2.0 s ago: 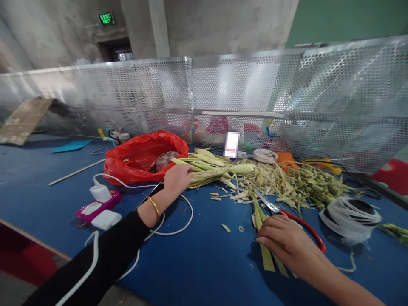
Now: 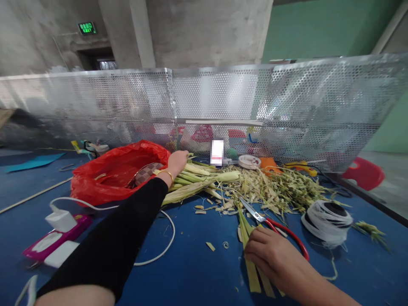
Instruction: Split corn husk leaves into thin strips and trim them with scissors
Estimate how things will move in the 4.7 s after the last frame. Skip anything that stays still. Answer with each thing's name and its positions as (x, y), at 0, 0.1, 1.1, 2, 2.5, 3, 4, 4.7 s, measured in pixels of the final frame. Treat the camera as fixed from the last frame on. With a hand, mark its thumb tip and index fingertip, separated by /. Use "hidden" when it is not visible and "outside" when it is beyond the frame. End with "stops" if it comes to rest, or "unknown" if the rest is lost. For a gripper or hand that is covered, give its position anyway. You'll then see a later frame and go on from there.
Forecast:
pale green corn husk leaf: (190, 158) (175, 147) (233, 199) (232, 216) (239, 221) (248, 218) (262, 213) (233, 222)
tapered corn husk half: hidden hidden hidden hidden hidden (228, 212) (182, 161) (168, 181)
left hand: (188, 155)/(188, 156) (176, 145)/(177, 148) (220, 171)/(221, 174) (242, 222)/(241, 221) (252, 229)/(247, 227) (241, 215)/(236, 217) (192, 171)/(187, 168) (229, 204)/(228, 207)
right hand: (246, 250)/(250, 264) (246, 250)/(249, 263) (240, 218)/(241, 231) (243, 226)/(242, 224) (248, 224)/(246, 223) (253, 217)/(254, 225) (264, 212)/(264, 217) (241, 241)/(241, 237)

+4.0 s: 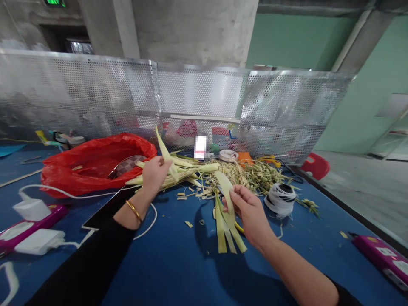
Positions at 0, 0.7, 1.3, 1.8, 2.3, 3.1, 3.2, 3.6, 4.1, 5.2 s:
scissors with red and yellow handles: (240, 227) (240, 227) (240, 227) (240, 227) (240, 227) (240, 227) (240, 227) (236, 205) (236, 200) (238, 194)
pale green corn husk leaf: (226, 190) (205, 199) (210, 203) (213, 199) (212, 197) (225, 202) (228, 195) (205, 188) (205, 192) (201, 192)
tapered corn husk half: (164, 153) (149, 171) stops
left hand: (173, 161)/(169, 159) (204, 186)/(203, 190) (216, 201)/(214, 204) (220, 208)/(214, 212) (220, 207)/(216, 209) (230, 204)/(223, 211) (234, 196)/(225, 203) (224, 173)/(219, 175) (222, 174)/(219, 179) (222, 176)/(218, 180)
right hand: (230, 190)/(230, 195) (211, 215)/(212, 213) (215, 207)/(216, 209) (217, 204)/(220, 211) (213, 207)/(219, 214) (230, 201)/(227, 203) (236, 193)/(234, 195) (245, 210)/(243, 203) (246, 215)/(239, 197) (235, 203)/(235, 194)

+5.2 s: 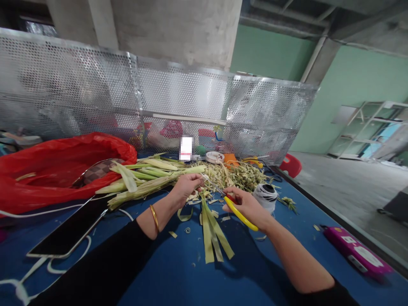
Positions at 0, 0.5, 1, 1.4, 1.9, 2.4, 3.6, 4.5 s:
scissors with red and yellow handles: (225, 198) (226, 197) (230, 193) (228, 204) (231, 214) stops
pale green corn husk leaf: (187, 198) (187, 198) (191, 197) (198, 202) (183, 214) (190, 216) (212, 180) (195, 204)
left hand: (209, 180)/(204, 184) (209, 178)/(204, 184) (209, 179)/(207, 181) (217, 186)/(213, 184) (198, 195)/(193, 198) (200, 203)/(196, 203) (187, 186)/(191, 198) (197, 197)/(195, 202)
right hand: (222, 208)/(222, 197) (221, 207)/(222, 198) (228, 198)/(230, 190) (231, 204)/(231, 201) (196, 190)/(199, 193) (198, 199)/(202, 197) (209, 195)/(206, 199) (194, 207)/(200, 212)

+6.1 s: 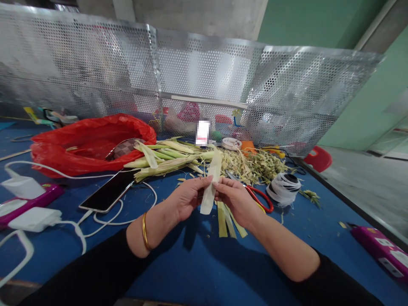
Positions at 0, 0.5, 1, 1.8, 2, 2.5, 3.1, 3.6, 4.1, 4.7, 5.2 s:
pale green corn husk leaf: (212, 181) (214, 181) (212, 181) (243, 161) (259, 156) (253, 154) (212, 184) (207, 185) (220, 178) (214, 178) (189, 189)
tapered corn husk half: (149, 155) (149, 155) (149, 155) (149, 155) (149, 155) (149, 155) (149, 155) (149, 155) (144, 147) (134, 188) (134, 188)
thin pale corn husk strip: hidden hidden (208, 187) (199, 167) (187, 160) (150, 147) (148, 184) (148, 184) (169, 179) (194, 180) (186, 181)
left hand: (214, 177)/(216, 183) (216, 178)/(213, 184) (212, 175)/(209, 181) (190, 169)/(187, 172) (182, 164)/(177, 167) (160, 148)/(156, 140) (213, 174)/(214, 180) (195, 164)/(198, 168) (158, 178)/(159, 175) (193, 181)/(194, 187) (199, 179)/(200, 179)
right hand: (213, 183)/(213, 187) (211, 183)/(211, 186) (216, 180)/(220, 186) (249, 159)/(254, 164) (265, 156)/(269, 159) (250, 159)/(253, 163) (217, 189)/(219, 191) (218, 187)/(223, 200) (228, 176)/(224, 184) (218, 187)/(212, 193) (203, 199)/(202, 210)

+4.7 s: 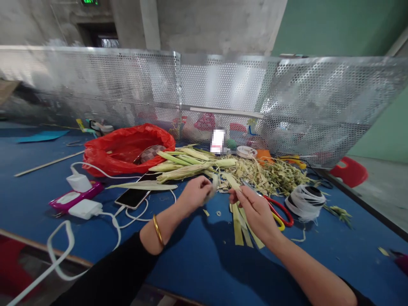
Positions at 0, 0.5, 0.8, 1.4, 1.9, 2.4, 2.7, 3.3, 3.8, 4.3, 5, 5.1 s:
pale green corn husk leaf: (233, 184) (212, 192) (155, 160) (140, 165) (146, 172) stops
thin pale corn husk strip: (214, 184) (211, 185) (159, 159) (132, 181) (136, 184) stops
ribbed yellowish corn husk: hidden hidden hidden (195, 152) (202, 153) (200, 149) (218, 160) (230, 173) (227, 176) (227, 178) (223, 177) (223, 177)
left hand: (211, 186)/(211, 191) (217, 184)/(218, 184) (167, 163)/(167, 163) (183, 160)/(187, 160) (193, 157)/(193, 159) (197, 163)/(198, 163) (221, 152)/(225, 150) (235, 173)/(232, 174) (230, 175)/(229, 175) (230, 176)/(229, 178) (225, 173)/(223, 175) (225, 175)/(224, 175)
right hand: (235, 193)/(229, 198) (220, 203)/(219, 214) (227, 201)/(222, 208) (225, 204)/(223, 213) (224, 205)/(223, 214) (233, 193)/(229, 190) (237, 188)/(234, 188) (235, 192)/(233, 201) (235, 193)/(232, 200) (235, 193)/(231, 199) (230, 205)/(228, 198) (233, 206)/(229, 197)

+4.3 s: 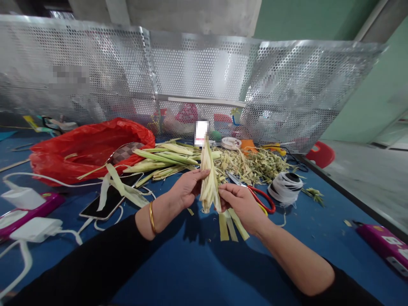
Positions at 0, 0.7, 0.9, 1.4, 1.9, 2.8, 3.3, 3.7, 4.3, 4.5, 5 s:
ribbed yellowish corn husk: (208, 176) (204, 174) (204, 175) (211, 171) (205, 152) (155, 147) (151, 154) stops
narrow yellowish corn husk strip: hidden hidden hidden hidden (239, 165) (236, 155) (213, 180) (223, 183) (228, 176) (230, 178) (224, 195)
left hand: (212, 172)/(211, 174) (207, 170)/(205, 171) (208, 171)/(206, 172) (228, 182)/(223, 186) (202, 171)/(202, 174) (160, 146)/(151, 137) (226, 183)/(218, 194) (180, 151)/(181, 155) (183, 164)/(176, 162) (184, 161)/(178, 167) (222, 195)/(219, 204)
right hand: (217, 190)/(214, 197) (213, 203)/(211, 195) (216, 204)/(212, 195) (220, 192)/(227, 197) (248, 177)/(253, 181) (246, 177)/(250, 182) (219, 195)/(225, 205) (232, 194)/(245, 205) (237, 188)/(249, 199) (237, 187)/(248, 198) (230, 194)/(232, 201)

